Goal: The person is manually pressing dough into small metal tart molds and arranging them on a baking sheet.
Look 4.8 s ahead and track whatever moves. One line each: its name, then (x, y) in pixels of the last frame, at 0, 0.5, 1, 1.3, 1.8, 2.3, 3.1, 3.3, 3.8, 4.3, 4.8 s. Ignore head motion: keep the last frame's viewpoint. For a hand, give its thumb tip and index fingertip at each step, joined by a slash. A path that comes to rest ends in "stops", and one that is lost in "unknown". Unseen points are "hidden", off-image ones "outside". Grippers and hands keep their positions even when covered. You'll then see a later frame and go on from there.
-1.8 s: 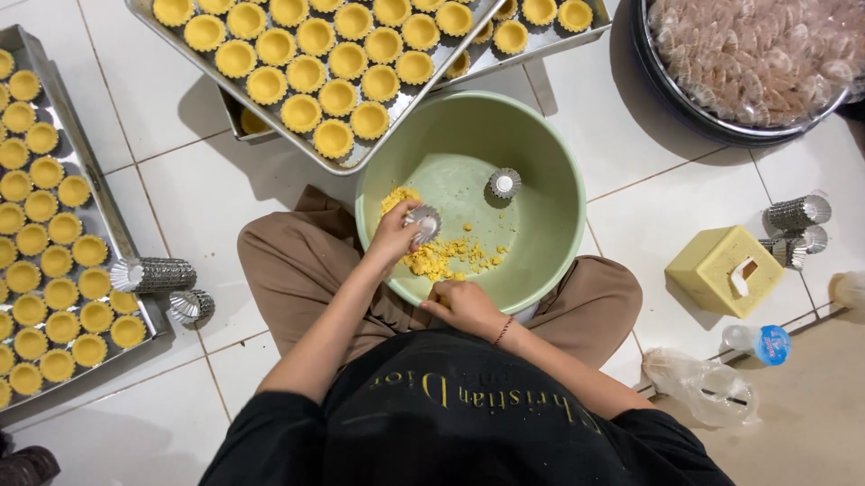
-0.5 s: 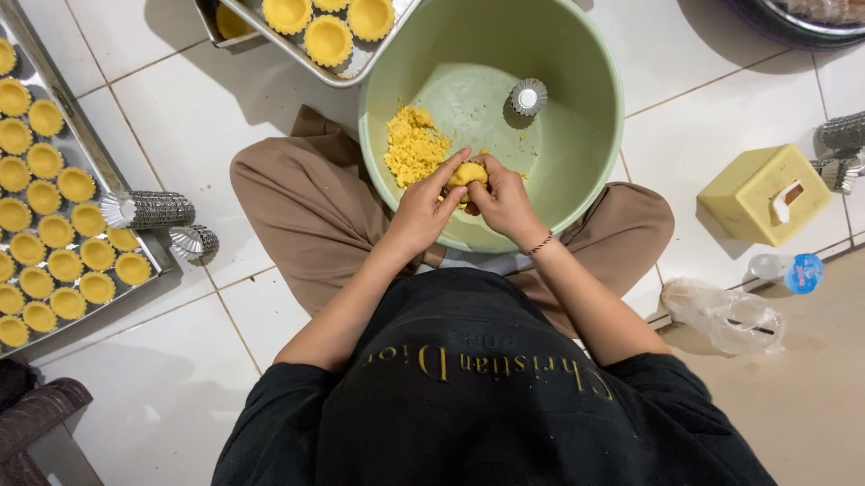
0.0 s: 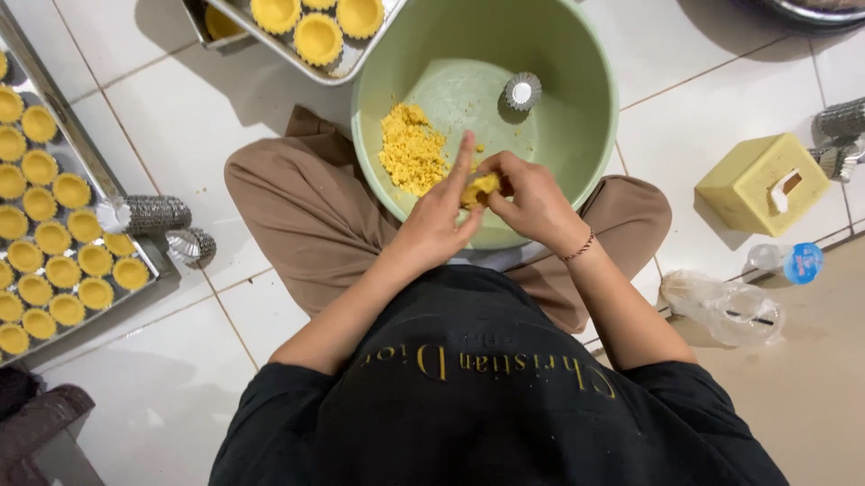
small fluted metal tart mold: (474, 193) hidden hidden hidden (470, 197) (471, 192) (448, 193) (450, 189) (448, 188) (436, 165) (446, 142)
piece of yellow dough: (478, 189) (479, 195) (475, 194) (473, 194) (470, 193) (461, 196) (449, 200) (451, 198) (448, 195) (435, 162) (446, 138)
left hand: (471, 202)/(477, 138) (465, 198)/(492, 140) (467, 212)/(495, 177) (459, 205)/(496, 152) (456, 205)/(465, 145) (470, 196)/(451, 157) (439, 206)/(449, 179) (437, 206)/(451, 178) (438, 200)/(448, 178) (439, 167)/(434, 146) (441, 161)/(436, 92)
right hand: (490, 198)/(488, 178) (490, 200)/(488, 189) (479, 205)/(485, 194) (476, 206)/(484, 205) (474, 192)/(469, 178) (478, 182)/(484, 165) (350, 9)/outside outside outside unknown

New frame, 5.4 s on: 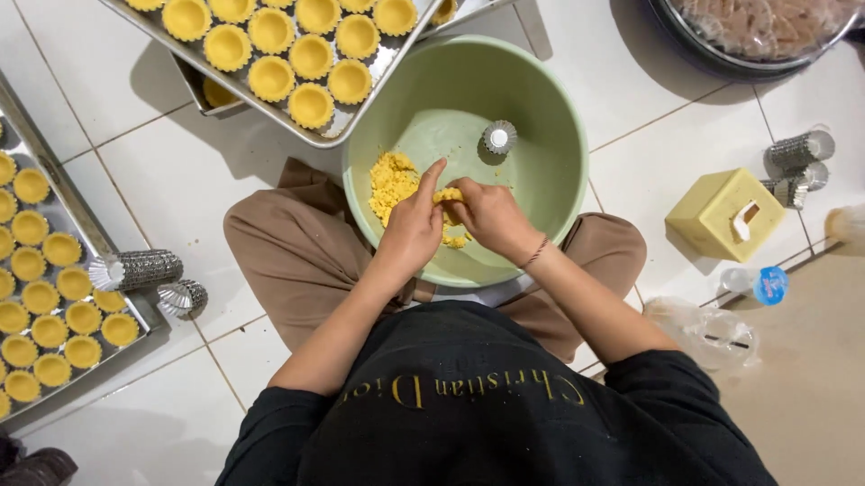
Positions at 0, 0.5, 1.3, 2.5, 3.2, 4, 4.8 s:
small fluted metal tart mold: (447, 198) (459, 191) (463, 185) (469, 189) (463, 202) (444, 224) (444, 220)
piece of yellow dough: (447, 196) (459, 189) (463, 183) (469, 186) (463, 199) (444, 224) (444, 219)
left hand: (432, 212)/(440, 161) (447, 202)/(454, 163) (451, 200)/(455, 150) (454, 204)/(443, 147) (460, 208)/(448, 172) (440, 231)/(439, 206) (447, 235)/(454, 210)
right hand: (454, 206)/(451, 193) (463, 192)/(462, 172) (470, 187)/(470, 185) (466, 194)/(472, 194) (465, 201)/(480, 211) (449, 228)/(456, 191) (441, 232)/(451, 186)

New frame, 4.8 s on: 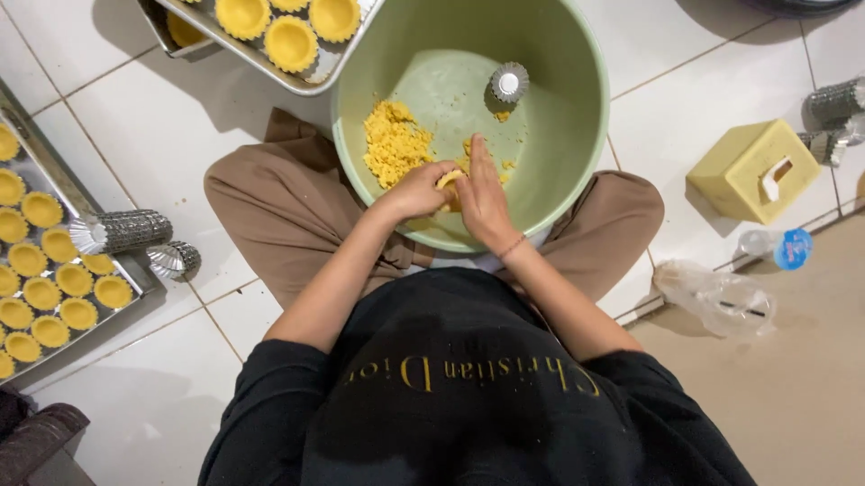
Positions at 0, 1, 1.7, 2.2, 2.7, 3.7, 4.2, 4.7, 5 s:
small fluted metal tart mold: (450, 184) (450, 184) (457, 179) (454, 176) (457, 176) (461, 190) (468, 183) (464, 190) (459, 188)
piece of yellow dough: (450, 182) (450, 183) (457, 179) (454, 176) (457, 176) (461, 190) (468, 183) (464, 190) (459, 188)
left hand: (454, 199)/(462, 173) (451, 184)/(460, 172) (456, 184)/(461, 159) (458, 179)/(457, 151) (457, 184)/(455, 129) (458, 192)/(454, 134) (461, 189)/(455, 129) (459, 193)/(462, 129) (461, 199)/(456, 131)
right hand: (446, 196)/(459, 147) (454, 207)/(465, 152) (449, 190)/(469, 142) (471, 168)/(480, 130) (456, 173)/(464, 166) (455, 181)/(467, 168) stops

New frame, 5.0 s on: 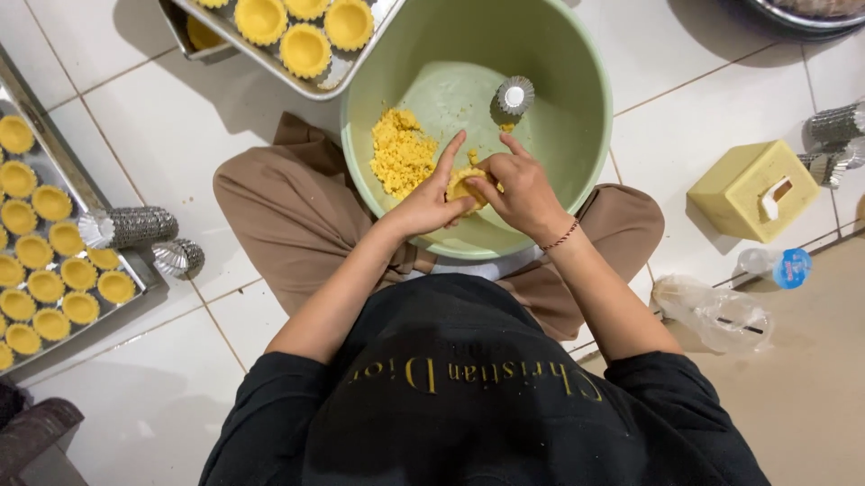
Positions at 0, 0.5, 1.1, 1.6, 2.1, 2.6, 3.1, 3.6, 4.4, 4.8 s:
left hand: (469, 200)/(466, 132) (465, 199)/(470, 136) (466, 201)/(468, 142) (460, 201)/(462, 137) (458, 192)/(461, 178) (455, 181)/(454, 163) (458, 197)/(466, 177) (459, 197)/(460, 143) (457, 189)/(463, 130) (460, 188)/(474, 171)
right hand: (467, 181)/(478, 167) (465, 187)/(473, 172) (467, 185)/(480, 176) (466, 190)/(475, 181) (452, 201)/(451, 154) (442, 210)/(438, 161) (464, 203)/(470, 161) (464, 185)/(475, 143) (482, 186)/(494, 141) (445, 214)/(456, 153)

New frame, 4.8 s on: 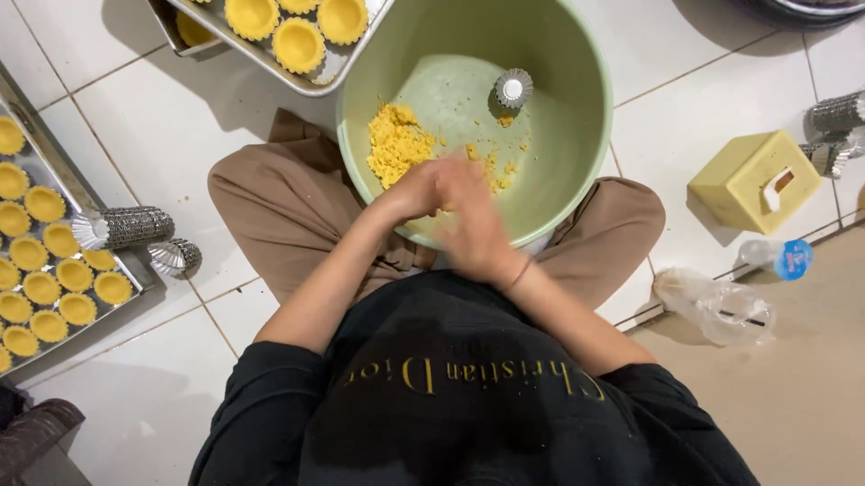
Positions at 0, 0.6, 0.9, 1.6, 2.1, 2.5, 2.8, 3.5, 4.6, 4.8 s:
small fluted metal tart mold: (457, 189) (448, 194) (460, 180) (451, 173) (462, 188) (459, 176) (456, 181) hidden (459, 191) (462, 195)
piece of yellow dough: (457, 189) (448, 194) (460, 180) (451, 173) (462, 188) (459, 176) (456, 181) hidden (459, 191) (462, 195)
left hand: (453, 188)/(467, 171) (448, 195)/(459, 171) (466, 192)/(481, 173) (461, 198)/(466, 172) (459, 182)/(466, 141) (464, 189)/(461, 124) (459, 195)/(458, 134) (452, 192)/(454, 166) (455, 199)/(460, 141) (458, 198)/(460, 139)
right hand: (438, 215)/(447, 154) (456, 191)/(458, 147) (412, 262)/(408, 190) (450, 210)/(453, 153) (477, 164)/(491, 122) (452, 174)/(465, 146) (456, 169)/(464, 153) (444, 188)/(446, 137) (454, 188)/(461, 175) (455, 190)/(461, 175)

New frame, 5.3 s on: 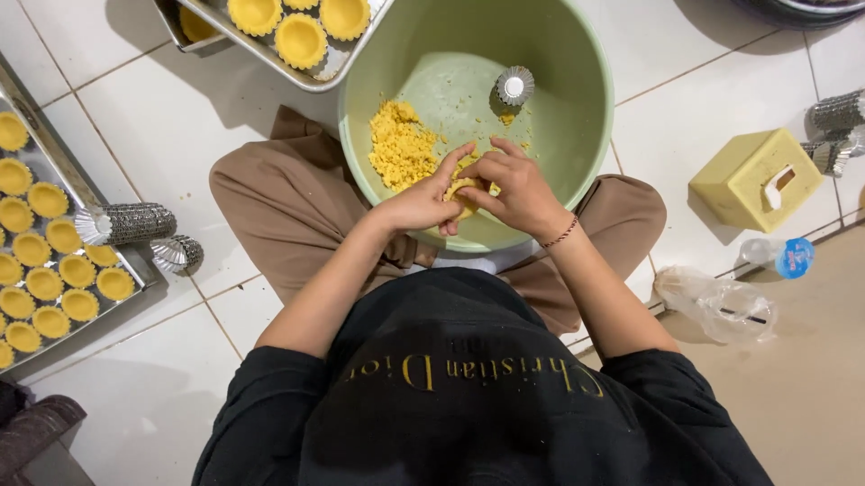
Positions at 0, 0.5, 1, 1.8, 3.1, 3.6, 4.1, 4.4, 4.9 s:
small fluted metal tart mold: (466, 193) (466, 191) (464, 194) (474, 163) (475, 167) (483, 150) (496, 145) (487, 160) (480, 132)
piece of yellow dough: (466, 193) (466, 191) (464, 194) (474, 163) (475, 167) (483, 150) (496, 145) (487, 160) (480, 132)
left hand: (458, 201)/(467, 142) (460, 192)/(464, 135) (460, 201)/(466, 137) (439, 134)/(482, 123) (453, 126)/(489, 106) (425, 107)/(482, 78) (498, 166)/(484, 89) (493, 176)/(484, 93) (441, 104)/(480, 79)
right hand: (461, 186)/(466, 171) (462, 181)/(469, 171) (462, 186)/(468, 171) (542, 135)/(536, 86) (501, 141)/(499, 136) (479, 179)/(493, 97) (495, 143)/(504, 126) (492, 157)/(501, 145) (532, 117)/(513, 64)

